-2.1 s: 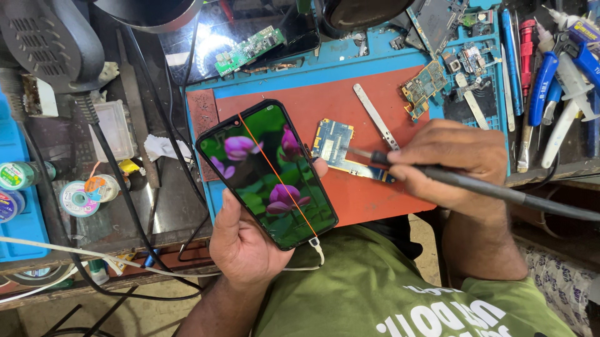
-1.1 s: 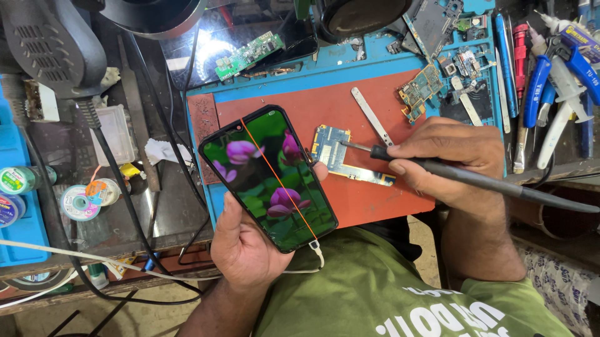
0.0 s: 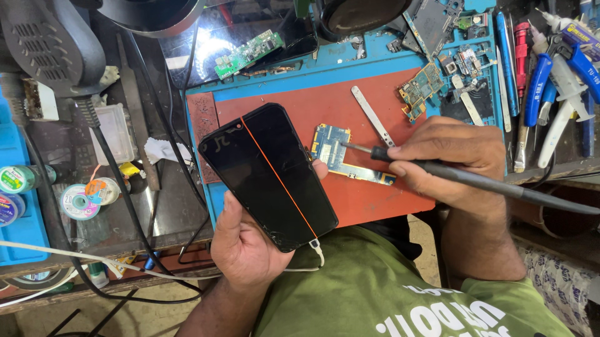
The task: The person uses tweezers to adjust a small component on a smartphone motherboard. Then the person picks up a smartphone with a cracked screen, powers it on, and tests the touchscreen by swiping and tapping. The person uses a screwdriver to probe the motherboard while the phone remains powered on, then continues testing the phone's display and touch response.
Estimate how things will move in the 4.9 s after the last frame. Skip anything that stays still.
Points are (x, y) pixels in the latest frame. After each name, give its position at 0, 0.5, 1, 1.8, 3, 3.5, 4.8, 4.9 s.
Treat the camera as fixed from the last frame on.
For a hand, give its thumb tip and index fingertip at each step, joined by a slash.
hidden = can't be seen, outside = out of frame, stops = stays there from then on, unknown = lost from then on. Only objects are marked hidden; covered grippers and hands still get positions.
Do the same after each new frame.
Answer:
black soldering iron: (448, 172) (445, 184) (446, 185) (440, 186) (440, 185) (437, 197) (430, 196) (434, 191)
left hand: (225, 196)/(270, 158) (225, 195)/(269, 156) (225, 196)/(269, 160) (224, 197)/(265, 161) (221, 203)/(247, 156) (221, 204)/(248, 158) (224, 203)/(263, 159) (224, 204)/(263, 159)
right hand: (393, 171)/(394, 151) (391, 178)/(391, 159) (390, 182)/(391, 164) (383, 181)/(384, 160) (386, 190)/(386, 169) (389, 195)/(385, 177) (384, 192)/(385, 173) (384, 190)/(385, 172)

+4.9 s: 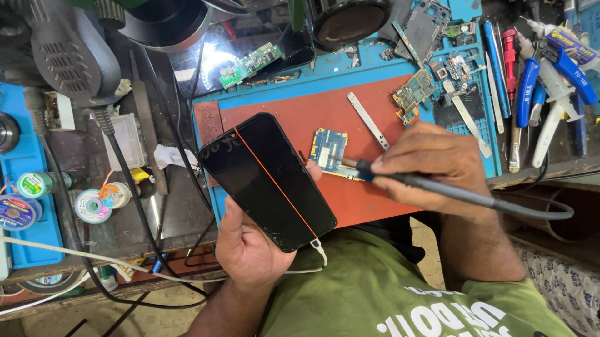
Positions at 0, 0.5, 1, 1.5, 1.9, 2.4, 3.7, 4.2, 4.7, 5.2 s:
right hand: (379, 186)/(379, 168) (378, 185)/(378, 168) (376, 186)/(375, 167) (373, 186)/(372, 164) (374, 187)/(373, 166) (375, 191)/(373, 169) (380, 193)/(379, 170) (378, 183)/(380, 164) (379, 178)/(381, 156) (381, 178)/(382, 156)

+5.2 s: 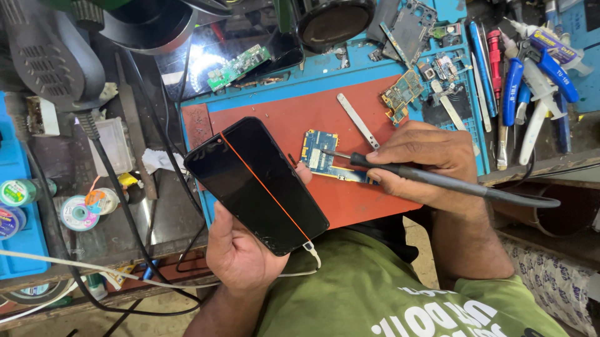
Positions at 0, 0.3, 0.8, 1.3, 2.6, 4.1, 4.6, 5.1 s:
black soldering iron: (420, 175) (419, 175) (413, 175) (411, 174) (411, 176) (417, 180) (412, 184) (412, 184)

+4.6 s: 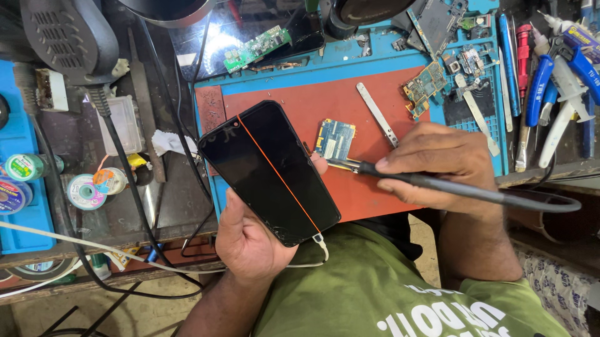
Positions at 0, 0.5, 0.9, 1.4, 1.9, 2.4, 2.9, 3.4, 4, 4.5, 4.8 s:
black smartphone with orange band: (270, 173) (269, 173) (269, 173) (270, 172) (270, 173) (271, 174) (270, 175) (266, 186) (263, 203) (266, 208) (270, 206)
black soldering iron: (431, 183) (431, 182) (435, 179) (438, 172) (438, 174) (435, 172) (433, 173) (593, 152) hidden hidden hidden
left hand: (229, 193)/(266, 155) (228, 192)/(270, 153) (229, 192)/(271, 153) (228, 192)/(270, 145) (228, 192)/(270, 149) (228, 190)/(268, 145) (228, 191)/(268, 146) (221, 201)/(251, 157) (217, 217)/(248, 171) (218, 220)/(261, 177) (216, 216)/(276, 183)
right hand: (385, 182)/(386, 158) (385, 180)/(387, 158) (386, 181)/(388, 159) (386, 174)/(390, 152) (386, 172)/(390, 147) (383, 171)/(387, 147) (384, 172)/(386, 147) (509, 121)/(521, 107) (595, 29)/outside outside (566, 32)/(568, 35)

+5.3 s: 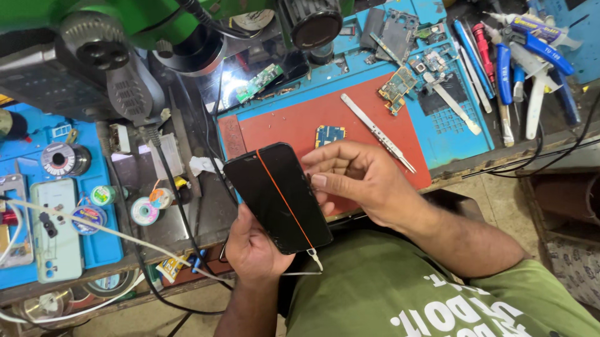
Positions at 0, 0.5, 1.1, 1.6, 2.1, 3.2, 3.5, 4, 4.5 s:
black smartphone with orange band: (277, 198) (276, 193) (278, 190) (278, 190) (277, 190) (277, 179) (286, 178) stops
left hand: (239, 207)/(287, 175) (236, 201)/(287, 169) (239, 198)/(287, 166) (239, 197)/(284, 168) (241, 199)/(278, 167) (243, 189)/(275, 155) (248, 186)/(271, 153) (246, 190)/(274, 154) (249, 191)/(276, 160)
right hand: (321, 177)/(307, 163) (321, 175)/(311, 163) (321, 170)/(310, 159) (319, 171)/(308, 163) (321, 168)/(310, 154) (329, 205)/(318, 177) (318, 257)/(289, 222) (299, 215)/(283, 143) (289, 221)/(272, 137)

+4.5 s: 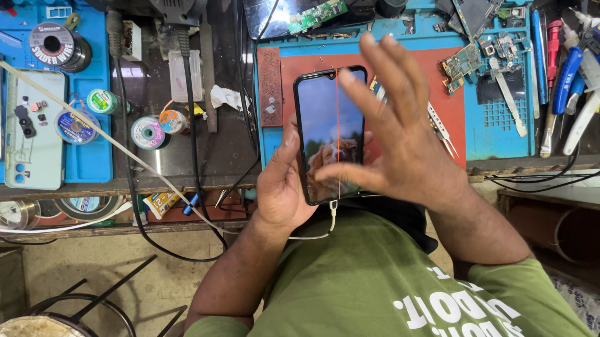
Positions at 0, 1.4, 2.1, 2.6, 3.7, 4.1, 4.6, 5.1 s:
black smartphone with orange band: (331, 136) (327, 110) (322, 105) (321, 104) (321, 106) stops
left hand: (289, 135)/(324, 110) (288, 109)/(333, 83) (283, 108)/(327, 80) (281, 109)/(326, 86) (281, 112)/(316, 84) (280, 115)/(306, 83) stops
right hand: (323, 179)/(345, 76) (431, 122)/(408, 161) (370, 178)/(362, 161) (382, 178)/(376, 164) (339, 200)/(338, 138) (328, 198)/(337, 132) (327, 189)/(335, 132) (330, 183)/(340, 128)

